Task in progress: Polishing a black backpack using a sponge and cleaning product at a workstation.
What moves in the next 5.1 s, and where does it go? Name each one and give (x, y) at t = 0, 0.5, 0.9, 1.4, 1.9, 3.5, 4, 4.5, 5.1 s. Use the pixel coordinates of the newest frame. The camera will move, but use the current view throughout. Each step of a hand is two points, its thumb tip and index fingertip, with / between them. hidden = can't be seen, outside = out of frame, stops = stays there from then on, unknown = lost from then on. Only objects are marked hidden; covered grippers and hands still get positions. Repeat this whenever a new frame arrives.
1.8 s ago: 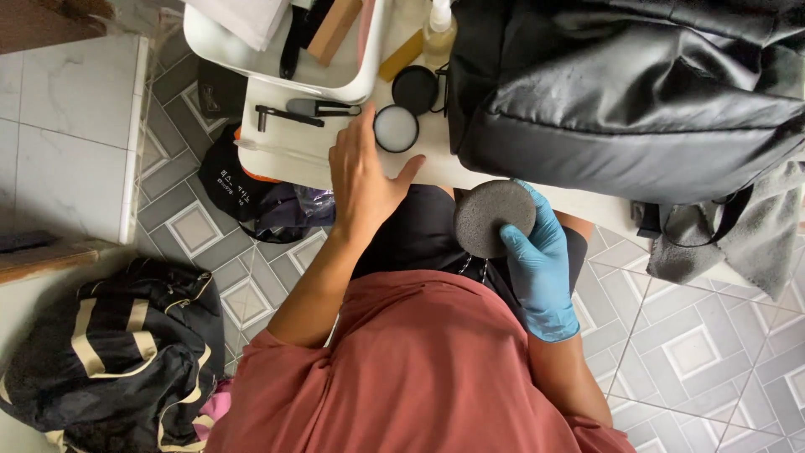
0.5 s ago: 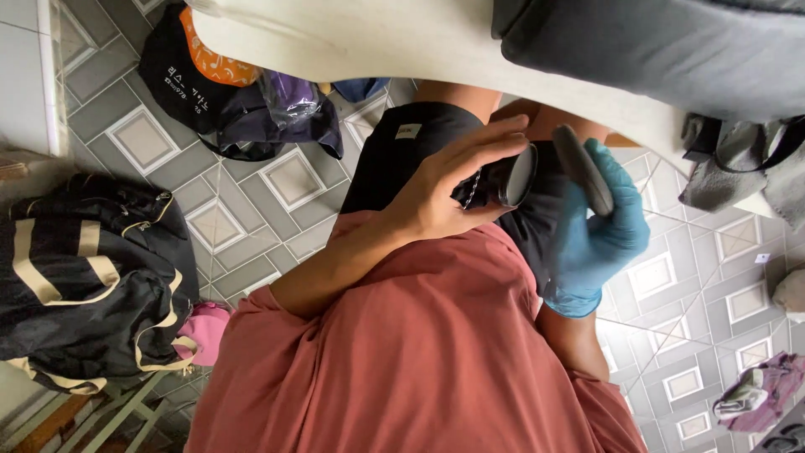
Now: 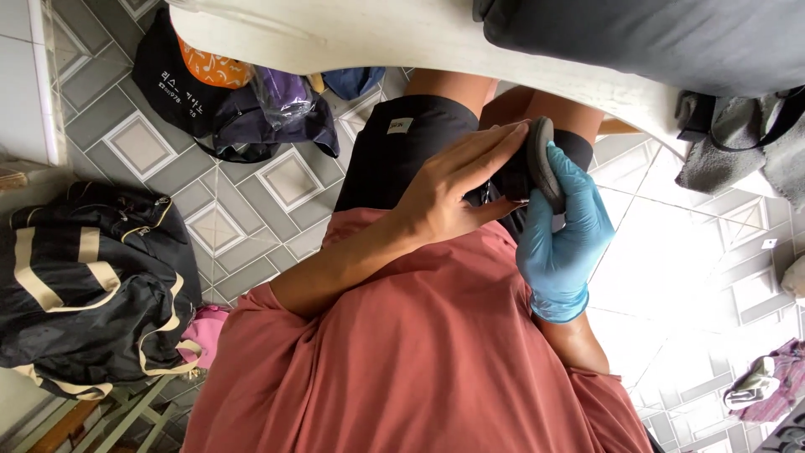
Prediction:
round dark gray sponge: (545, 164) (580, 187) (573, 169) (588, 185) (756, 170) (770, 76) outside outside outside
small black jar of white polish: (513, 170) (522, 172) (538, 168) (503, 134) (409, 21) hidden hidden hidden hidden
black backpack: (654, 38) (654, 38) (654, 38) (654, 38) (654, 38) hidden hidden outside outside
left hand: (526, 192)/(531, 133) (521, 174)/(545, 137) (529, 168)/(558, 142) (498, 161)/(508, 94) (424, 55)/outside unknown
right hand: (538, 184)/(549, 155) (598, 188)/(592, 164) (571, 182)/(575, 153) (625, 186)/(615, 154) (783, 197)/(801, 174) (704, 95)/(772, 71) outside outside outside

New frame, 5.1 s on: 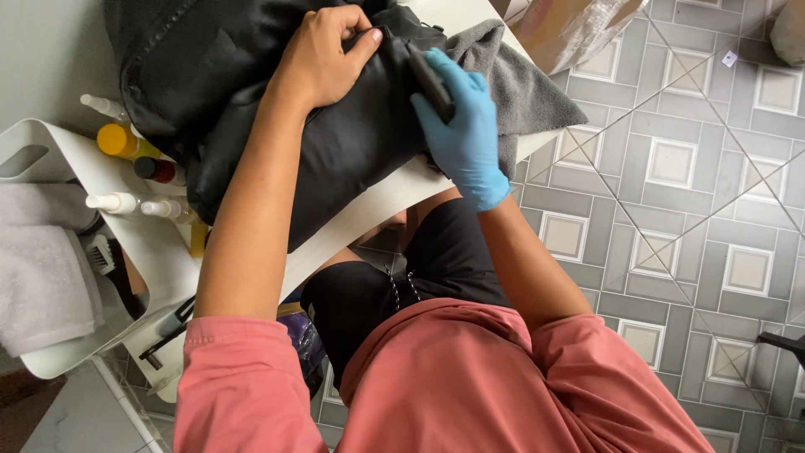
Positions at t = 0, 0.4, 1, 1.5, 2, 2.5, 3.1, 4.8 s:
round dark gray sponge: (430, 83) (453, 98) (428, 67) (424, 66) (411, 74) (420, 124) (334, 256) (313, 302)
black backpack: (277, 101) (274, 104) (267, 97) (265, 100) (267, 99) (270, 104) (278, 104) (299, 120)
right hand: (418, 99)/(429, 55) (445, 104)/(447, 66) (424, 73)/(424, 36) (420, 78)/(414, 45) (413, 110)/(409, 66) (429, 152)/(420, 113) (356, 255)/(334, 234) (342, 300)/(317, 298)

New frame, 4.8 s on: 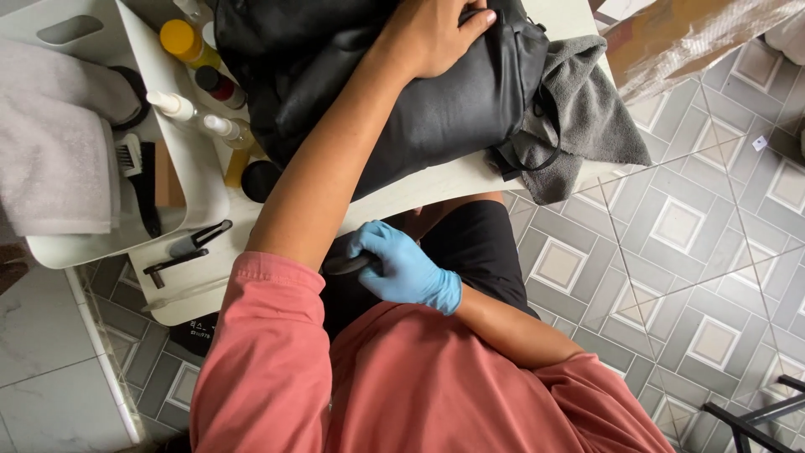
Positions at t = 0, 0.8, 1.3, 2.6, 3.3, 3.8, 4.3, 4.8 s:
round dark gray sponge: (348, 262) (468, 188) (372, 168) (327, 232) (332, 253) (350, 239) (388, 223) (554, 149)
small black jar of white polish: hidden (271, 248) (271, 248) (296, 247) (300, 270) (304, 277) (284, 246) (283, 218)
black backpack: (371, 76) (384, 54) (376, 56) (388, 91) stops
left hand: (492, 16)/(473, 20) (320, 117)/(291, 116) (295, 84)/(289, 110) (314, 258)/(270, 222) (330, 275)/(292, 237) (325, 294)/(290, 257) (302, 255)/(260, 226) (284, 236)/(253, 211)
right hand: (375, 268)/(355, 259) (472, 186)/(484, 157) (382, 196)/(347, 175) (331, 236)/(316, 214) (325, 245)/(308, 228) (355, 220)/(339, 204) (399, 201)/(382, 177) (587, 149)/(588, 126)

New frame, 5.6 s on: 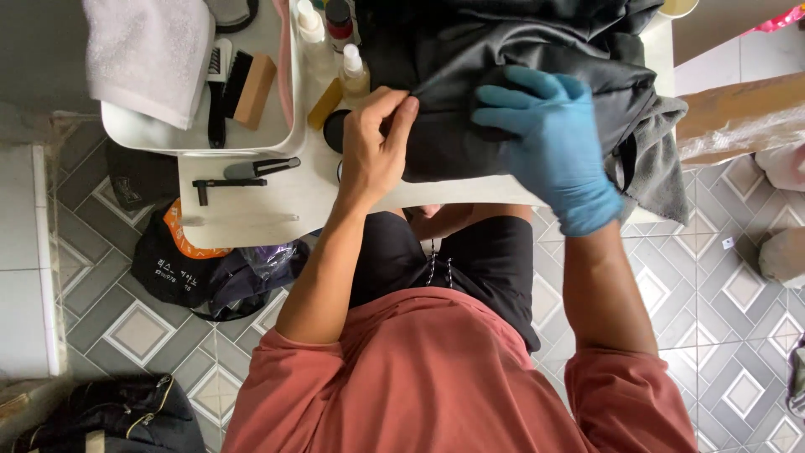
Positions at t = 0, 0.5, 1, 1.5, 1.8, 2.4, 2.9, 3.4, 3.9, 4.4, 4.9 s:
round dark gray sponge: (509, 106) (529, 83) (483, 110) (577, 100) (619, 101) (647, 117) (552, 209) (462, 233) (453, 228) (460, 230) (451, 226)
small black jar of white polish: (342, 172) (342, 172) (342, 172) (342, 172) (342, 172) (342, 172) (342, 172) (357, 177) (381, 205) (395, 217) (408, 226)
black backpack: (503, 73) (503, 65) (511, 48) (516, 45) (515, 43) (522, 42) (521, 105) stops
left hand: (412, 98)/(408, 123) (412, 97)/(414, 118) (411, 89)/(423, 106) (413, 90)/(422, 103) (410, 93)/(419, 103) (413, 96)/(419, 99) (373, 204)/(334, 156) (378, 196)/(343, 160) (397, 227)/(373, 175) (407, 234)/(392, 184) (426, 245)/(409, 186)
right hand: (473, 137)/(471, 121) (474, 96)/(489, 84) (484, 138)/(448, 119) (580, 128)/(551, 85) (624, 130)/(607, 82) (643, 154)/(647, 107) (548, 206)/(554, 193) (456, 233)/(447, 218) (462, 240)/(460, 200) (468, 232)/(476, 200) (445, 229)/(451, 205)

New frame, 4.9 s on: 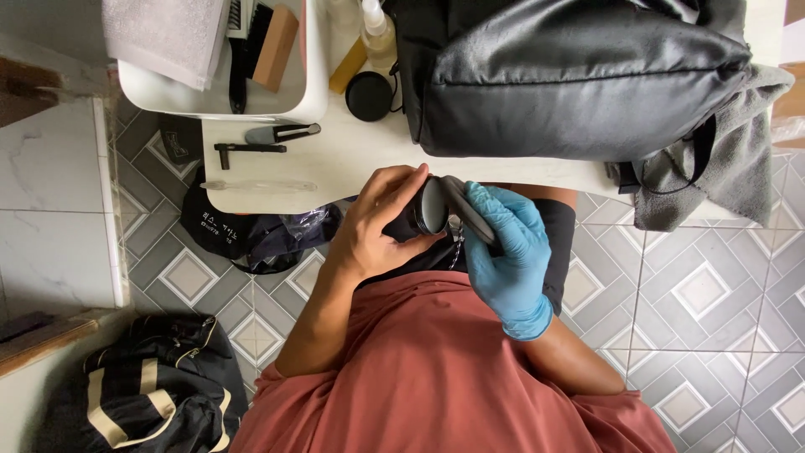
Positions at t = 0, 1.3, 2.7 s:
round dark gray sponge: (469, 211) (466, 203) (455, 192)
small black jar of white polish: (423, 208) (423, 207) (386, 156)
black backpack: (566, 73) (566, 73) (582, 91)
left hand: (442, 228)/(424, 164) (433, 230)/(428, 172) (481, 6)/(427, 46)
right hand: (464, 214)/(470, 189) (470, 200)/(462, 175) (446, 203)/(436, 209)

